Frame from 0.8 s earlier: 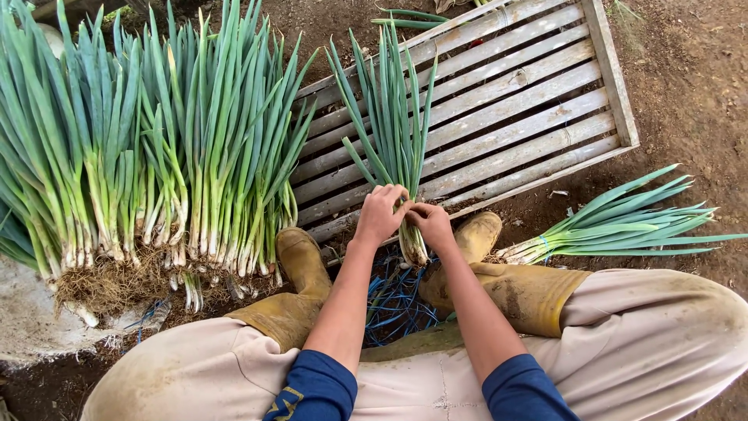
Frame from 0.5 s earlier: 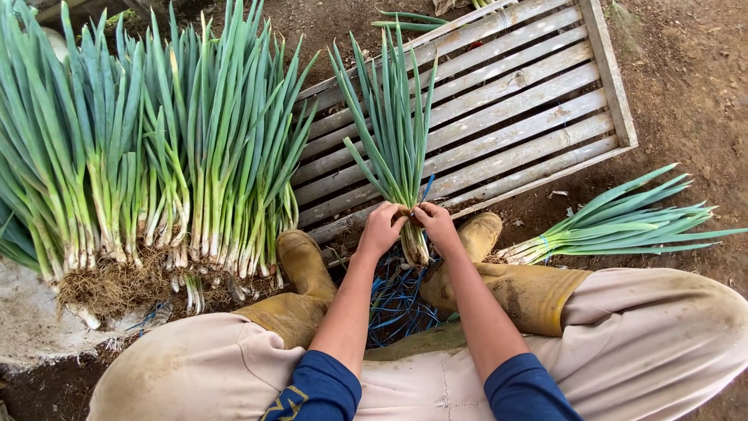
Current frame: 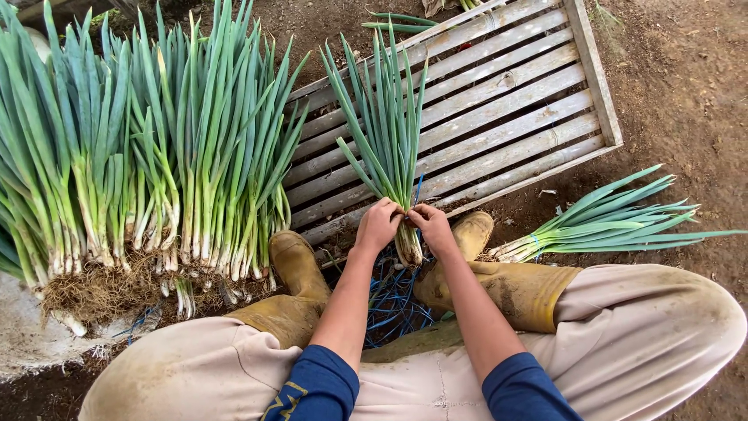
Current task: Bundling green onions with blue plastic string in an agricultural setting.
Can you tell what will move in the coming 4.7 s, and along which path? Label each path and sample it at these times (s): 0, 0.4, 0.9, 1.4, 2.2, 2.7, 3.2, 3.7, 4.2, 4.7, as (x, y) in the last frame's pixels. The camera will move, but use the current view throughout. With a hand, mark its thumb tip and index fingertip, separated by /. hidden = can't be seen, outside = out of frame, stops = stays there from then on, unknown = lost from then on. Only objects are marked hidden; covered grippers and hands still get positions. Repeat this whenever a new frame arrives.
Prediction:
blue plastic string: (417, 196) (419, 210) (413, 209) hidden hidden (407, 225) (403, 222) (408, 222) (403, 219) (410, 219)
left hand: (401, 214)/(403, 215) (399, 214)/(399, 217) (400, 216)/(398, 220) (399, 216)/(396, 219) (397, 209)/(399, 211) (387, 216)/(388, 221) (383, 219)/(385, 222) (390, 217)/(390, 220) (392, 218)/(388, 223) (395, 216)/(395, 224)
right hand: (407, 211)/(404, 211) (404, 218)/(406, 214) (403, 220)/(403, 216) (402, 219)/(406, 217) (400, 216)/(396, 211) (403, 217)/(407, 219) stops

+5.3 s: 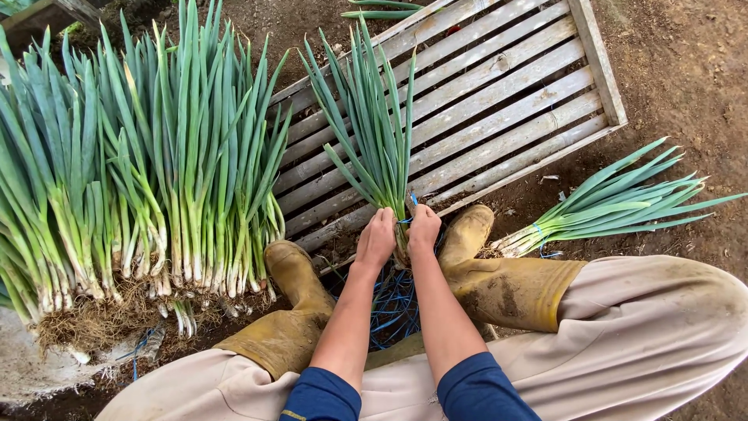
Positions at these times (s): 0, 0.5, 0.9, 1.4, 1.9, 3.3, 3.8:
left hand: (396, 218)/(391, 225) (393, 217)/(389, 223) (388, 222)/(386, 223) (393, 224)/(392, 227) (388, 219)/(389, 225) (373, 218)/(371, 223) (390, 183)/(362, 186)
right hand: (416, 212)/(417, 218) (417, 211)/(417, 218) (420, 214)/(413, 217) (412, 231)/(411, 223) (408, 232)/(410, 237) (394, 239)/(411, 232) (391, 257)/(402, 237)

